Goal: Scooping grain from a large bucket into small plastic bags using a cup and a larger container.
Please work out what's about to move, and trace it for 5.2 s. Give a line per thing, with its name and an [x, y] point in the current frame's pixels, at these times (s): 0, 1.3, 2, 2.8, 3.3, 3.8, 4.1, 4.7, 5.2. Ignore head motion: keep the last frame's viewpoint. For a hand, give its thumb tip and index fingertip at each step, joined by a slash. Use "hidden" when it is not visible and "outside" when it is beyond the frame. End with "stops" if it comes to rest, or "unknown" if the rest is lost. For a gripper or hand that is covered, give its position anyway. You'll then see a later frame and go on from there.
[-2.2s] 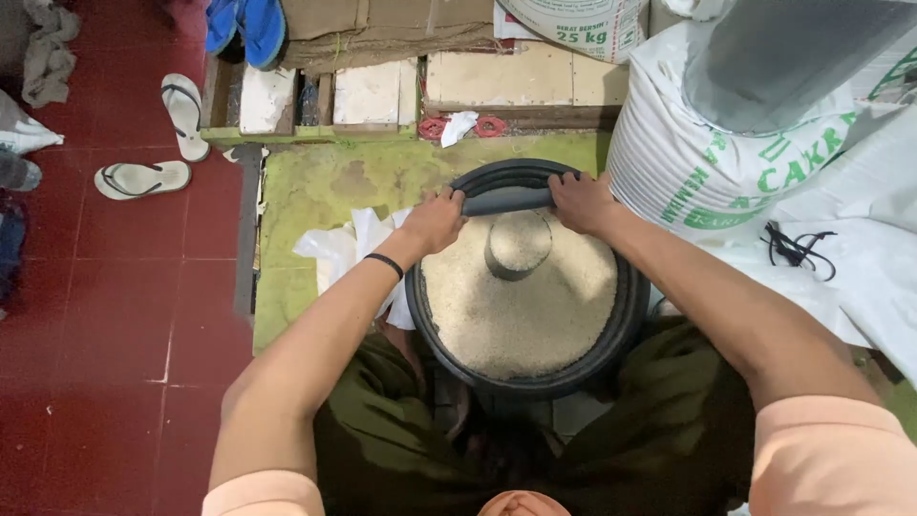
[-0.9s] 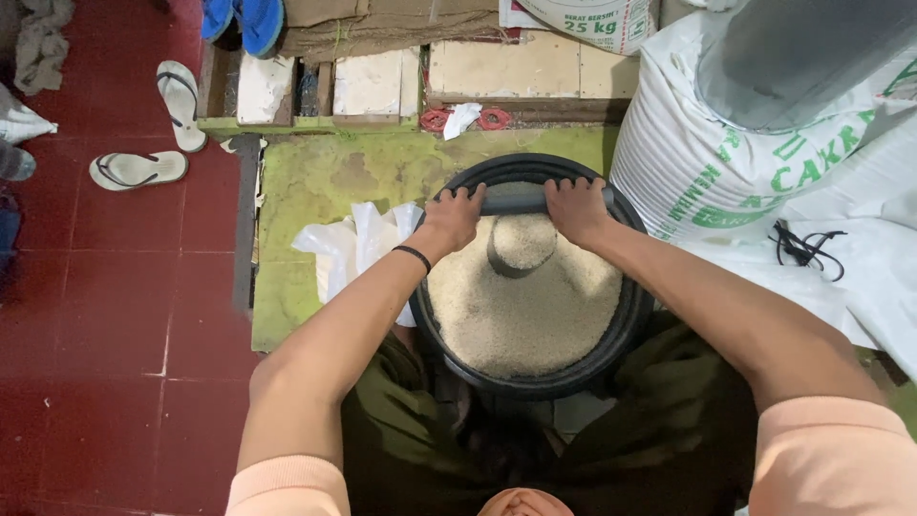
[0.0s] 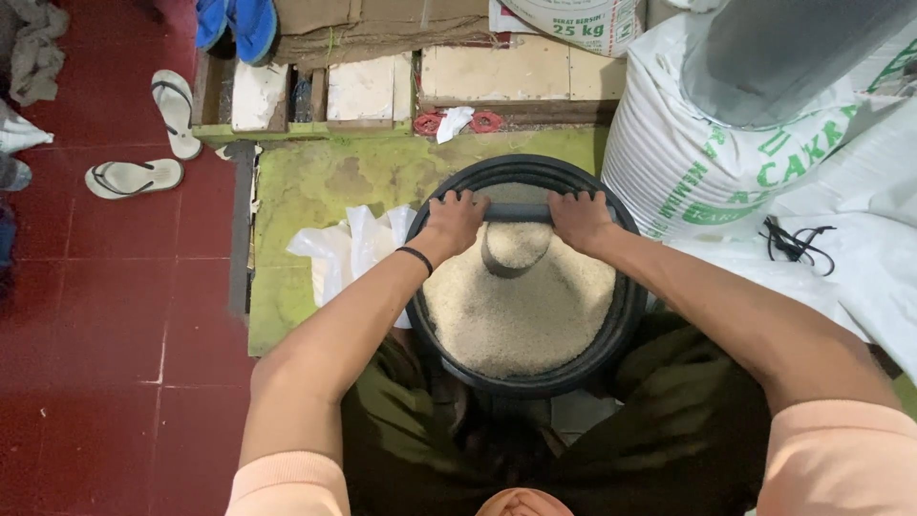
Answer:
gray plastic pipe: [519, 212] [517, 224] [515, 230] [515, 235] [516, 238] [518, 245] [517, 247] [519, 262] [509, 197]
left hand: [479, 220]/[482, 200] [483, 235]/[481, 210] [482, 244]/[479, 219] [485, 252]/[476, 228] [486, 255]/[474, 234] [490, 258]/[474, 242] [490, 260]/[478, 239] [490, 279]/[480, 260] [472, 213]/[458, 194]
right hand: [555, 228]/[562, 205] [552, 239]/[562, 224] [551, 246]/[557, 230] [551, 252]/[555, 231] [551, 253]/[555, 232] [550, 259]/[557, 239] [551, 264]/[549, 229] [558, 277]/[556, 255] [549, 203]/[559, 179]

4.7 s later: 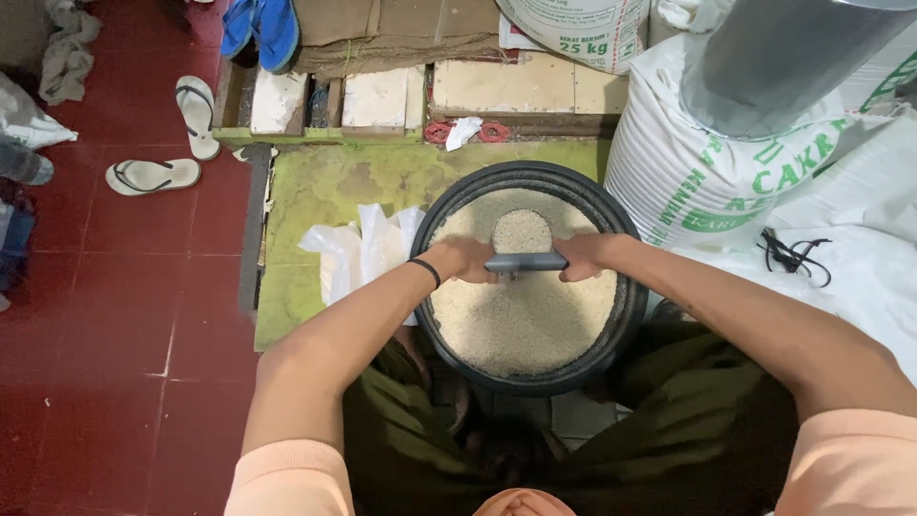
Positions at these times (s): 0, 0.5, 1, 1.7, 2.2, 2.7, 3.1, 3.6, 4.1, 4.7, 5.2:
gray plastic pipe: [524, 262] [516, 200] [513, 220] [528, 226] [435, 207] [465, 255] [475, 275] stops
clear plastic bag: hidden hidden hidden hidden hidden hidden [764, 377] [774, 381] [807, 396] [856, 190] [635, 74]
left hand: [496, 278]/[486, 261] [480, 214]/[467, 196] [483, 235]/[465, 222] [485, 244]/[451, 244] [426, 228]/[408, 227] [478, 298]/[453, 291] [486, 311]/[468, 314] [471, 298]/[456, 274] [457, 291]/[464, 248] [512, 230]/[499, 202] [547, 231]/[542, 173]
right hand: [562, 277]/[560, 257] [554, 207]/[564, 185] [558, 225]/[562, 207] [573, 231]/[576, 223] outside/[903, 275] [744, 402]/[734, 405] [737, 419]/[744, 420] [727, 443]/[740, 448] [812, 453]/[824, 447] [855, 248]/[845, 262] [552, 173]/[572, 189]

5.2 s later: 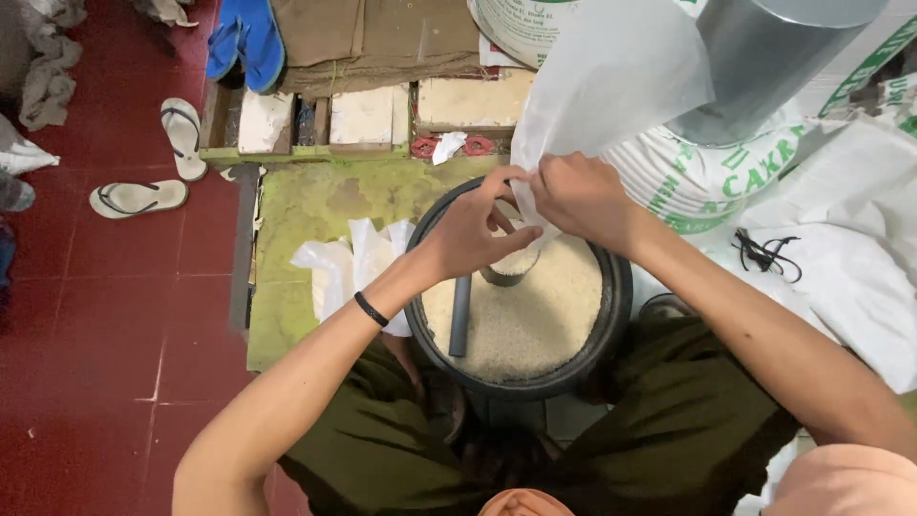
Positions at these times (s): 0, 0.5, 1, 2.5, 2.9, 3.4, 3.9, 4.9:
clear plastic bag: [609, 86] [564, 116] [483, 137] [501, 193] [511, 178] [503, 171] [506, 173] [502, 195]
left hand: [535, 233]/[528, 179] [509, 214]/[511, 200] [482, 195]/[482, 193] [477, 188]/[465, 189] [453, 188]/[451, 187] [436, 179]/[436, 178] [444, 202]/[439, 187] [466, 230]/[464, 219]
right hand: [537, 180]/[557, 194] [515, 187]/[529, 192] [489, 164]/[488, 189] [514, 197]/[504, 180] [568, 183]/[566, 175] [564, 177]/[564, 170] [581, 175]/[575, 151] [546, 226]/[540, 224]

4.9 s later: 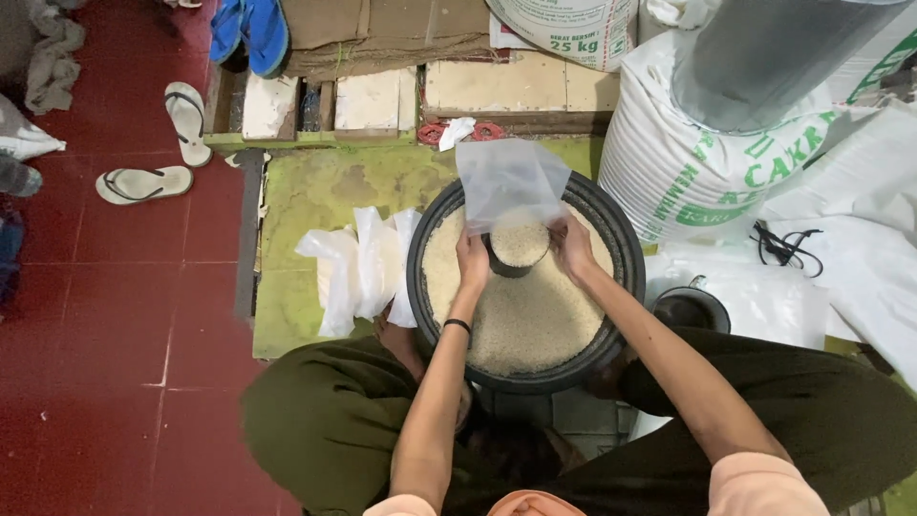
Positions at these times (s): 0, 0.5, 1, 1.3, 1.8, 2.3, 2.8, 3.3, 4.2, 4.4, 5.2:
metal measuring cup: [517, 244] [517, 244] [517, 244] [517, 244] [517, 244] [526, 253] [522, 252] [519, 251] [532, 211] [523, 246] [536, 254]
clear plastic bag: [512, 186] [532, 191] [532, 195] [534, 202] [530, 198] [551, 201] [540, 210] [541, 210] [576, 101] [578, 115] [571, 186]
left hand: [474, 222]/[471, 211] [480, 248]/[488, 244] [475, 243]/[481, 240] [477, 253]/[478, 253] [469, 241]/[468, 232] [527, 276]/[495, 217] [525, 284]/[501, 237] [531, 287]/[496, 234] [548, 285]/[507, 177] [540, 308]/[509, 209] [568, 318]/[510, 204]
right hand: [557, 219]/[551, 217] [583, 227]/[556, 246] [560, 251]/[566, 260] [557, 255]/[549, 257] [562, 255]/[561, 235] [558, 282]/[556, 255] [544, 269]/[544, 237] [521, 271]/[525, 228] [531, 266]/[556, 186] [486, 306]/[513, 212] [519, 296]/[548, 219]

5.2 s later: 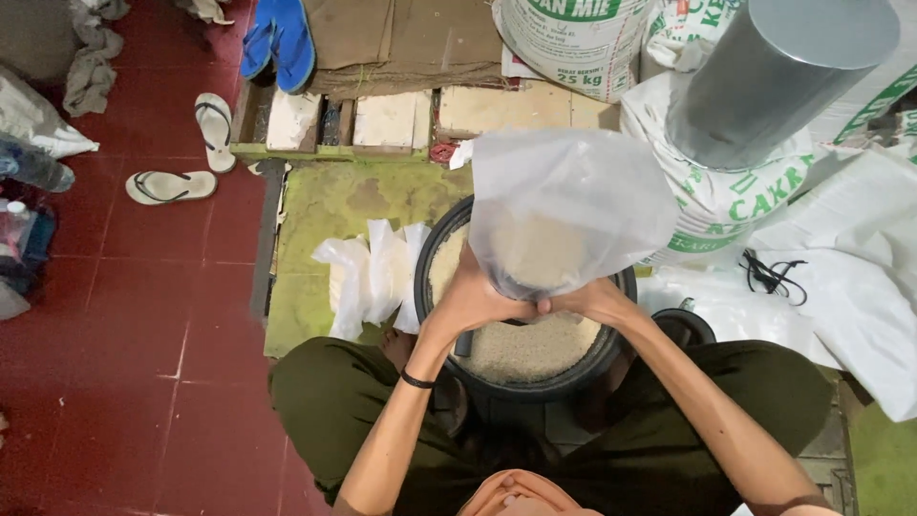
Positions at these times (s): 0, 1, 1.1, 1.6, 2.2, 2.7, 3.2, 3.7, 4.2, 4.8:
metal measuring cup: [533, 261] [527, 308] [528, 309] [529, 316] [518, 311] [525, 310] [522, 310] stops
clear plastic bag: [566, 204] [544, 242] [544, 246] [538, 257] [525, 255] [531, 253] [526, 247] [529, 243] [528, 247] [523, 252]
left hand: [559, 318]/[512, 217] [575, 297]/[525, 253] [570, 295]/[526, 258] [574, 287]/[519, 262] [561, 273]/[510, 261] [562, 275]/[521, 258] [558, 268]/[519, 263] [564, 274]/[515, 257] [542, 281]/[474, 261] [536, 282]/[473, 255]
right hand: [517, 298]/[546, 232] [514, 257]/[544, 259] [513, 250]/[540, 259] [526, 257]/[518, 280] [508, 248]/[511, 277] [524, 249]/[522, 276] [518, 251]/[513, 277] [524, 260]/[511, 275] [524, 259]/[516, 271] [513, 253]/[512, 269]

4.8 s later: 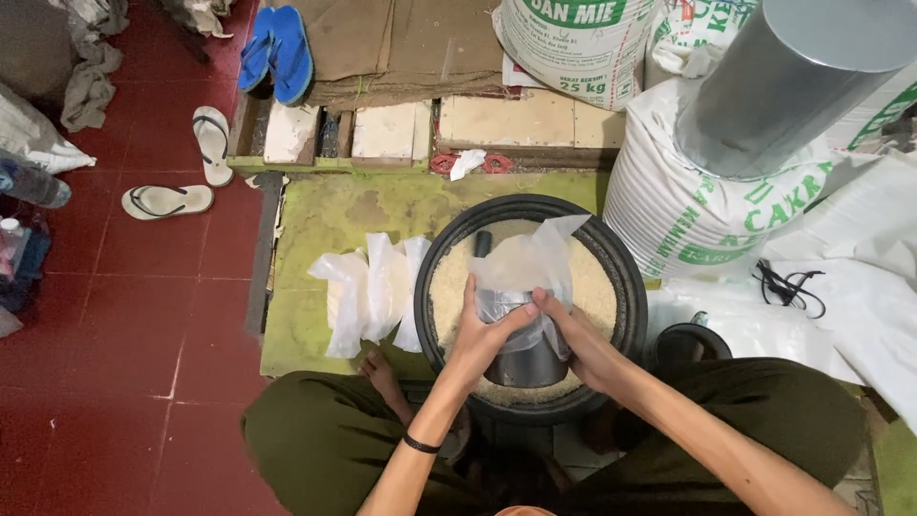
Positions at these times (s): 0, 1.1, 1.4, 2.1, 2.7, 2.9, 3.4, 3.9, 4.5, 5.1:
metal measuring cup: [523, 338] [528, 331] [529, 330] [531, 325] [530, 321] [529, 319] stops
clear plastic bag: [527, 269] [532, 292] [533, 291] [529, 288] stops
left hand: [542, 303]/[474, 271] [535, 290]/[486, 261] [537, 286]/[492, 258] [536, 284]/[497, 256] [533, 277]/[497, 260] [533, 274]/[495, 263] [534, 272]/[492, 263] [530, 273]/[491, 266] [531, 266]/[488, 269] [526, 264]/[487, 269]
right hand: [517, 273]/[516, 287] [511, 259]/[527, 295] [516, 256]/[526, 290] [525, 255]/[524, 296] [516, 241]/[523, 288] [525, 242]/[524, 285] [530, 246]/[521, 283] [532, 245]/[523, 284] [534, 244]/[519, 285] [542, 244]/[517, 282]

